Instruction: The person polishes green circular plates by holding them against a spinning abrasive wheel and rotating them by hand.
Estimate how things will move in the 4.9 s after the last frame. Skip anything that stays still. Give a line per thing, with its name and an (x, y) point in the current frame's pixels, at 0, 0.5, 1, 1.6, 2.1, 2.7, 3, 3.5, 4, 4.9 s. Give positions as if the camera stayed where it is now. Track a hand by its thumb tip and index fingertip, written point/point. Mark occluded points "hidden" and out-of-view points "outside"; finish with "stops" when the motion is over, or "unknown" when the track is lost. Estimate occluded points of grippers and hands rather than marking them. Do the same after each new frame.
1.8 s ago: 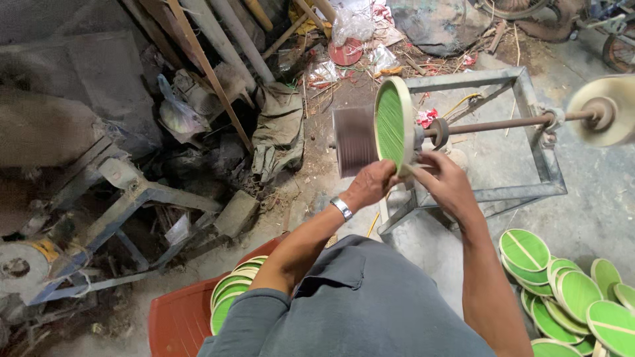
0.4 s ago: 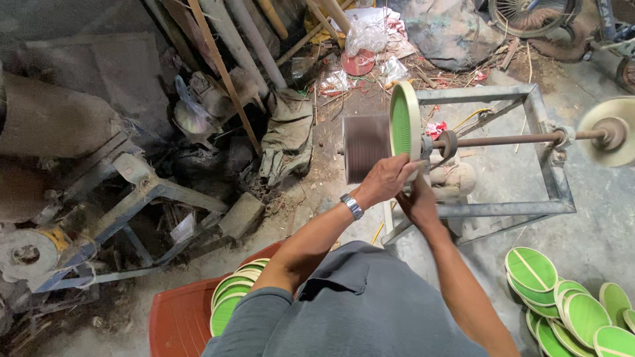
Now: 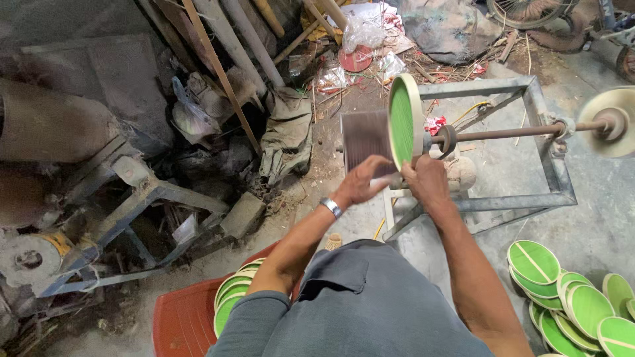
green round woven plate with pale rim: (405, 124) (400, 127) (403, 128) (395, 133) (406, 133) (396, 136) (400, 130) (402, 141) (401, 131) (396, 125)
left hand: (396, 182)/(389, 161) (406, 177)/(401, 171) (400, 154)/(394, 148) (403, 184)/(395, 180) (396, 175)/(390, 157) (403, 186)/(396, 183) (412, 163)/(407, 163) (403, 199)/(395, 188) (413, 162)/(404, 162) (408, 165)/(395, 165)
right hand: (403, 163)/(413, 171) (424, 163)/(426, 150) (400, 170)/(407, 176) (420, 177)/(425, 162) (408, 171)/(414, 181) (416, 185)/(425, 166) (397, 182)/(405, 172) (401, 163)/(413, 173) (391, 185)/(406, 170) (397, 189)/(412, 159)

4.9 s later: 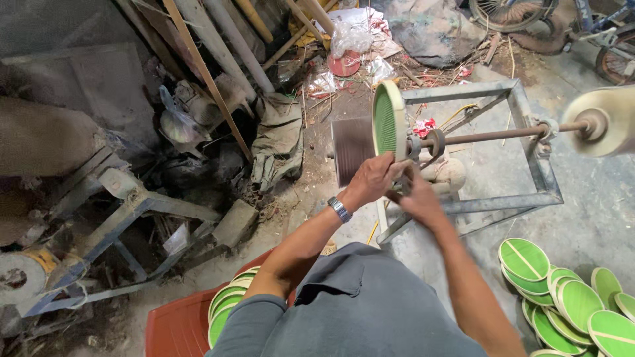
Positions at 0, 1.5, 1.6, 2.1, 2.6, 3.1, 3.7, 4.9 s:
green round woven plate with pale rim: (389, 127) (401, 138) (395, 142) (385, 126) (396, 154) (376, 173) (365, 173) (369, 172)
left hand: (401, 167)/(388, 167) (391, 202)/(384, 177) (398, 200)/(390, 184) (403, 159)/(389, 159) (343, 164)/(331, 151) (337, 172)/(333, 172) (327, 151)/(324, 144) (329, 171)/(325, 157)
right hand: (390, 191)/(405, 161) (404, 166)/(415, 170) (398, 161)/(410, 167) (382, 183)/(391, 168) (412, 190)/(405, 185) (402, 185)/(400, 184) (391, 178)/(396, 184) (401, 179)/(405, 172)

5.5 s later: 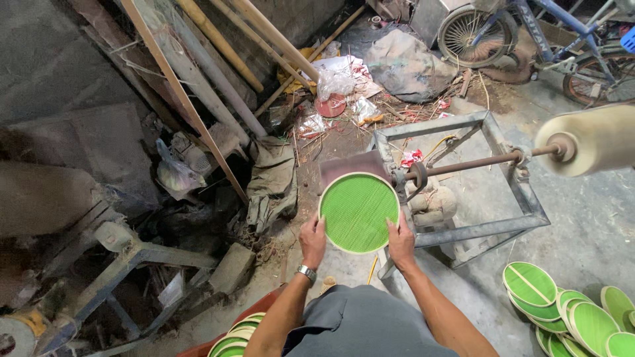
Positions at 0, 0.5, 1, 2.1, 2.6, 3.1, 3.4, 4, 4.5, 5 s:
left hand: (319, 218)/(320, 212) (318, 222)/(313, 213) (324, 219)/(320, 208) (323, 219)/(316, 205) (322, 217)/(316, 206) (315, 212)/(309, 198) (310, 203)/(299, 190) (314, 201)/(308, 188) (314, 203)/(302, 189) (312, 205)/(301, 194)
right hand: (388, 220)/(395, 207) (386, 218)/(396, 201) (388, 215)/(398, 199) (391, 212)/(399, 198) (388, 216)/(398, 201) (382, 207)/(392, 192) (382, 214)/(391, 198) (385, 214)/(396, 198) (381, 215)/(392, 199) (381, 217)/(392, 203)

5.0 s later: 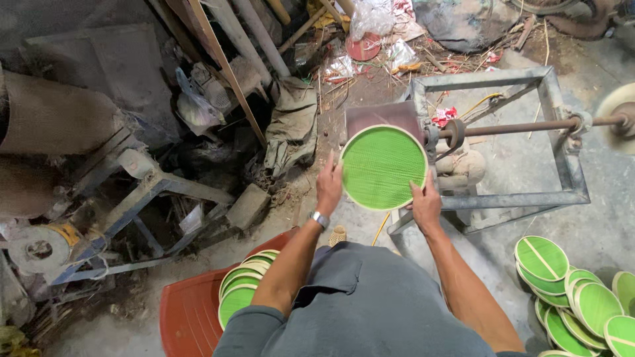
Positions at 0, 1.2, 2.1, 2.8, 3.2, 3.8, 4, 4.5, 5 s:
green round woven plate with pale rim: (383, 168) (378, 168) (382, 175) (382, 167) (385, 167) (352, 155) (351, 150) (384, 160) (353, 172)
left hand: (338, 165)/(328, 152) (341, 179)/(346, 178) (346, 178)/(343, 180) (347, 179)/(345, 180) (353, 184)/(349, 184) (358, 191)/(363, 189) (358, 185)/(363, 183) (373, 195)/(373, 198) (330, 200)/(334, 195)
right hand: (411, 184)/(424, 170) (409, 180)/(423, 162) (414, 190)/(428, 179) (412, 181)/(428, 165) (407, 177)/(409, 158) (345, 169)/(353, 137) (343, 163)/(351, 132) (375, 175)/(395, 147) (369, 212)/(356, 185)

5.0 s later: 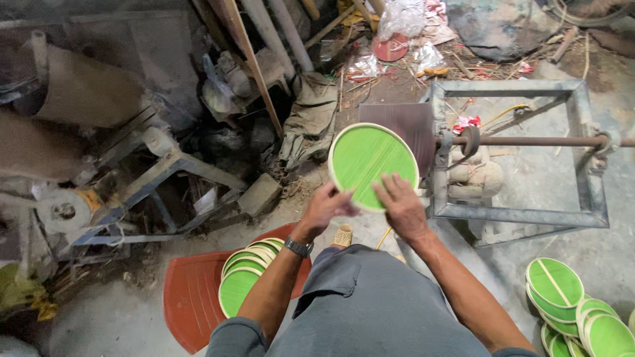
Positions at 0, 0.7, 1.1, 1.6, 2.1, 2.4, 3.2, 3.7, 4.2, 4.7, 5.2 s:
green round woven plate with pale rim: (373, 167) (404, 164) (411, 177) (400, 163) (407, 173) (417, 170) (421, 174) (403, 171) (397, 173) (395, 175) (403, 169)
left hand: (348, 192)/(352, 188) (363, 168)/(359, 162) (373, 188)/(364, 184) (371, 190)/(364, 181) (374, 185)/(370, 181) (376, 179)/(378, 178) (400, 198)/(396, 196) (382, 197)/(371, 185) (367, 193)/(369, 191) (355, 183)/(363, 181) (362, 179)/(365, 173)
right hand: (384, 208)/(374, 180) (419, 186)/(422, 176) (398, 168)/(407, 147) (368, 172)/(377, 146) (380, 177)/(385, 162) (390, 175)/(397, 158) (395, 170)/(406, 154) (382, 177)/(392, 156) (375, 178)/(385, 156) (369, 185)/(378, 160) (377, 178)/(384, 154)

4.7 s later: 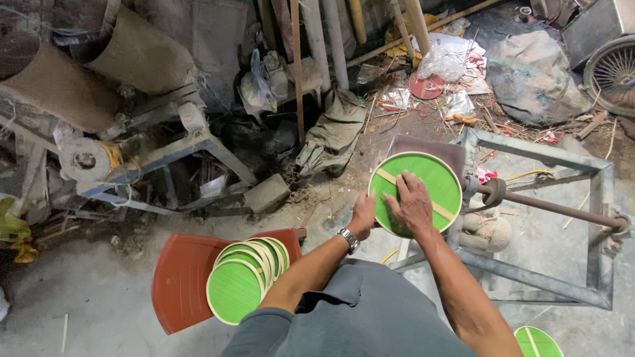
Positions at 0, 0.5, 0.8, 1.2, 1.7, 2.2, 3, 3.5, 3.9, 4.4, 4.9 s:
green round woven plate with pale rim: (415, 194) (424, 191) (429, 190) (424, 187) (414, 180) (431, 191) (435, 193) (418, 181) (412, 177) (406, 175) (405, 157)
left hand: (373, 193)/(379, 193) (382, 190)/(384, 186) (392, 193)/(399, 191) (384, 190)/(388, 196) (380, 197)/(376, 194) (390, 190)/(392, 197) (408, 215)/(400, 211) (398, 210)/(392, 197) (379, 190)/(380, 191) (387, 204)/(390, 199) (389, 187)/(393, 187)
right hand: (388, 198)/(402, 176) (396, 193)/(409, 171) (402, 183)/(417, 165) (400, 186)/(413, 168) (396, 192)/(410, 173) (410, 193)/(424, 178) (410, 189)/(424, 177) (403, 183)/(417, 165) (396, 195)/(407, 173) (390, 193)/(403, 166) (388, 169)/(396, 148)

